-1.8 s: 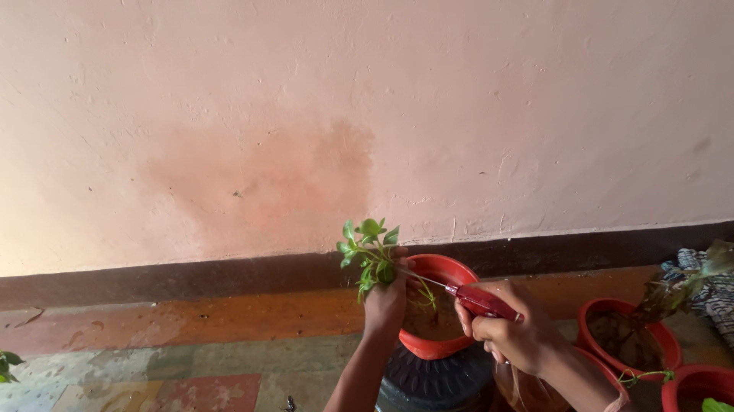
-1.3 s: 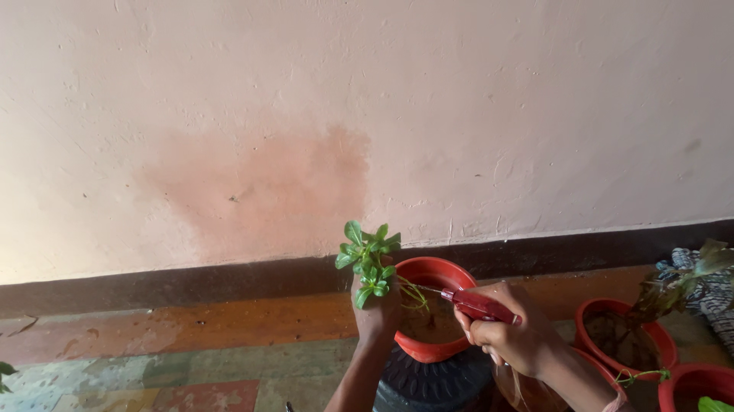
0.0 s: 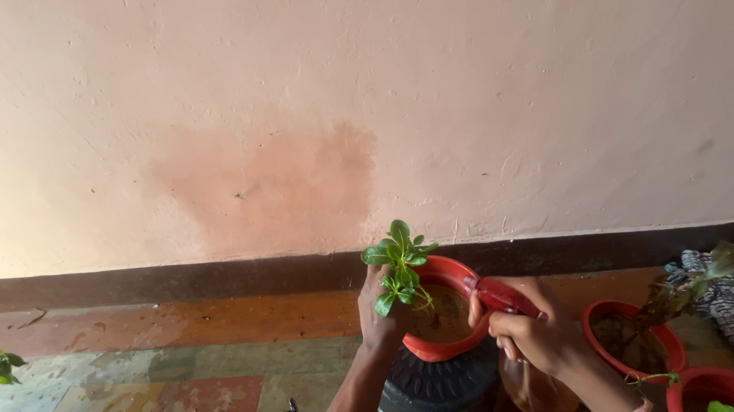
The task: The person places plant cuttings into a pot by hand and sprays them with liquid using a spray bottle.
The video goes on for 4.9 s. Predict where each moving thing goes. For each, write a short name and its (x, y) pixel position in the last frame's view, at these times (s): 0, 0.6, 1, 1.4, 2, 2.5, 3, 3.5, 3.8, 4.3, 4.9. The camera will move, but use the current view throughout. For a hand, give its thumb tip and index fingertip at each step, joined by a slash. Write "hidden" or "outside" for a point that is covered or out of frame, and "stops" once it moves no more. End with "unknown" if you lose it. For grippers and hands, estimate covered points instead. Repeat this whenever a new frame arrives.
spray bottle with red nozzle: (523, 343) (525, 342) (525, 338) (525, 340) (517, 337) (514, 339) (515, 352) (516, 358) (514, 360) (515, 358) (510, 349)
leafy green plant cuttings: (399, 265) (402, 267) (401, 267) (405, 265) (403, 267) (404, 268) (404, 268) (404, 267) (405, 266) (404, 267) (373, 258)
left hand: (404, 279)/(401, 248) (404, 278)/(402, 250) (402, 277)/(406, 248) (408, 278)/(407, 256) (409, 279)/(413, 261) (408, 281)/(408, 262) (410, 279)/(405, 254) (407, 279)/(406, 260) (409, 279)/(407, 261) (409, 280)/(405, 253) (401, 267)/(400, 261)
right hand: (491, 324)/(480, 320) (492, 322)/(486, 324) (498, 316)/(490, 318) (500, 321)/(483, 302) (490, 312)/(483, 318) (489, 326)/(476, 326) (490, 339)/(471, 333) (486, 347)/(479, 347) (480, 347)/(476, 349) (483, 341)/(474, 339) (482, 320)/(472, 310)

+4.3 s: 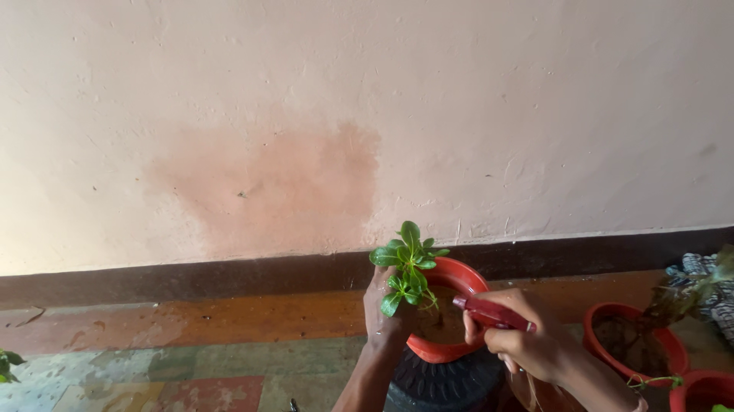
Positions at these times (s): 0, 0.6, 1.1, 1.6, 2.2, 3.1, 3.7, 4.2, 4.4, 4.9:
spray bottle with red nozzle: (520, 357) (514, 348) (502, 376) (450, 366) (490, 345) (508, 384) (525, 386) (520, 383) (517, 381) (514, 375)
leafy green plant cuttings: (408, 265) (377, 257) (365, 269) (336, 268) (374, 260) (377, 240) (371, 254) (373, 260) (370, 261) (358, 261)
red plastic pot with soil: (443, 309) (443, 309) (443, 309) (409, 331) (437, 321) (429, 312) (439, 314) stops
left hand: (414, 279)/(409, 252) (405, 266)/(405, 260) (420, 301)/(419, 296) (359, 349)/(347, 326) (418, 328)/(397, 311) (410, 282)/(417, 278) (404, 273)/(414, 273) (404, 288)/(417, 266) (400, 294)/(415, 268) (399, 289)/(385, 281)
right hand: (488, 340)/(479, 338) (487, 319)/(477, 309) (478, 331)/(472, 314) (427, 326)/(426, 321) (469, 307)/(463, 290) (478, 345)/(465, 326) (481, 346)/(467, 340) (478, 337)/(468, 336) (474, 339)/(467, 339) (476, 335)/(460, 327)

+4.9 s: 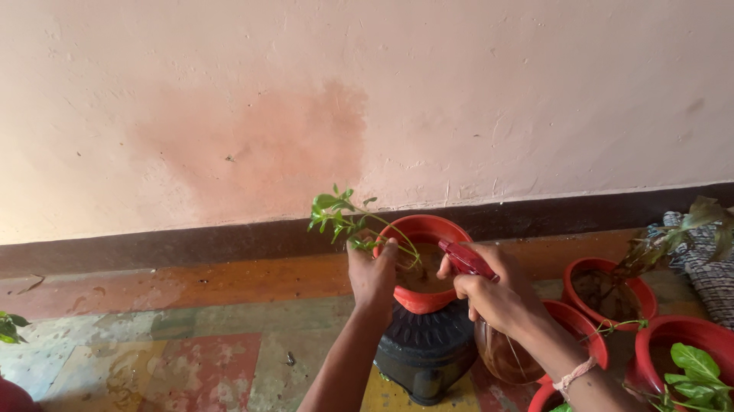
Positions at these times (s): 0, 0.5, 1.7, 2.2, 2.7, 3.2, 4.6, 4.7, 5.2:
leafy green plant cuttings: (350, 220) (362, 216) (365, 222) (364, 230) (369, 235) (370, 239) (365, 240) (366, 238) (365, 210)
left hand: (391, 245)/(377, 238) (396, 237)/(388, 233) (385, 233)/(383, 231) (394, 230)/(396, 229) (381, 244)/(388, 228) (381, 247)/(386, 246) (400, 237)/(395, 236) (404, 241)/(400, 240) (402, 238)/(387, 235)
right hand: (462, 281)/(447, 274) (459, 286)/(442, 281) (451, 297)/(434, 282) (450, 299)/(438, 291) (464, 301)/(440, 291) (467, 296)/(458, 293) (468, 286)/(451, 279) stops

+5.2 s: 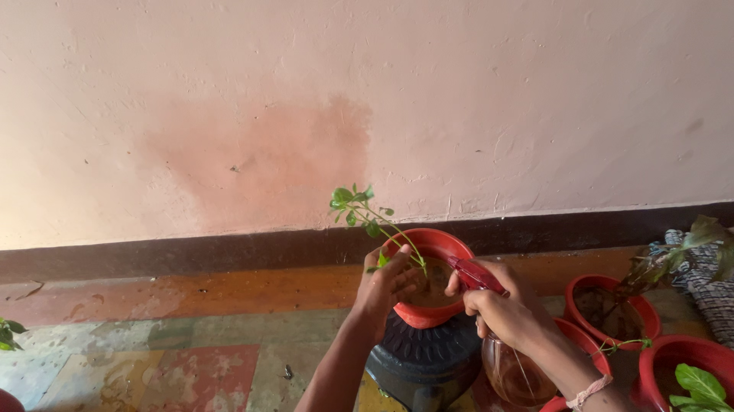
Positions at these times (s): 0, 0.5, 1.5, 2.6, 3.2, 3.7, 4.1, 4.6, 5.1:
leafy green plant cuttings: (367, 221) (370, 222) (368, 223) (365, 225) (358, 225) (360, 219) (348, 230) (336, 258) (336, 259)
left hand: (403, 249)/(388, 246) (402, 262)/(410, 260) (405, 255)/(412, 248) (403, 247)/(411, 246) (399, 269)/(389, 253) (420, 311)/(413, 294) (439, 317)/(424, 303) (428, 293)/(417, 297) (393, 259)/(376, 265)

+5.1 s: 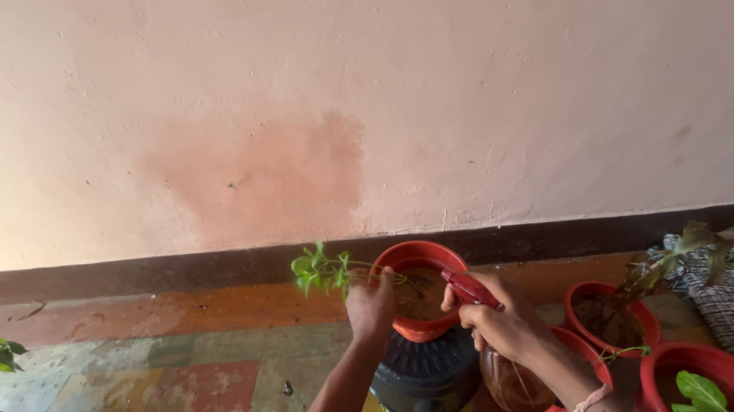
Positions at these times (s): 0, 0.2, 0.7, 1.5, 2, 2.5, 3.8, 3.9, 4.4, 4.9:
leafy green plant cuttings: (331, 271) (333, 255) (347, 247) (360, 243) (357, 248) (357, 249) (346, 256) (350, 259) (351, 269) (367, 269)
left hand: (388, 270)/(372, 276) (374, 261)/(372, 260) (370, 250)/(363, 248) (370, 259)/(372, 238) (379, 258)/(368, 239) (406, 254)/(382, 249) (394, 256)/(373, 256) (394, 259)/(382, 265) (385, 255)/(380, 245) (388, 280)/(378, 270)

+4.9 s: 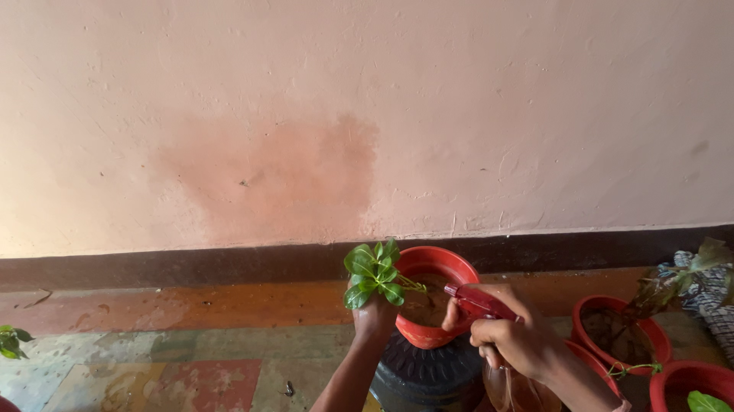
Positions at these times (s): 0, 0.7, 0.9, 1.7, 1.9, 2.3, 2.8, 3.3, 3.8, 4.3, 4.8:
leafy green plant cuttings: (375, 274) (377, 276) (380, 276) (382, 278) (373, 275) (360, 269) (377, 277) (371, 277) (353, 277) (363, 267) (360, 267)
left hand: (396, 286)/(386, 275) (391, 279)/(387, 276) (388, 279)/(387, 275) (406, 290)/(392, 277) (407, 264)/(398, 268) (403, 261)/(391, 255) (407, 275)/(403, 270) (397, 286)/(398, 274) (385, 260)/(395, 278) (401, 269)/(386, 258) (389, 261)/(393, 256)

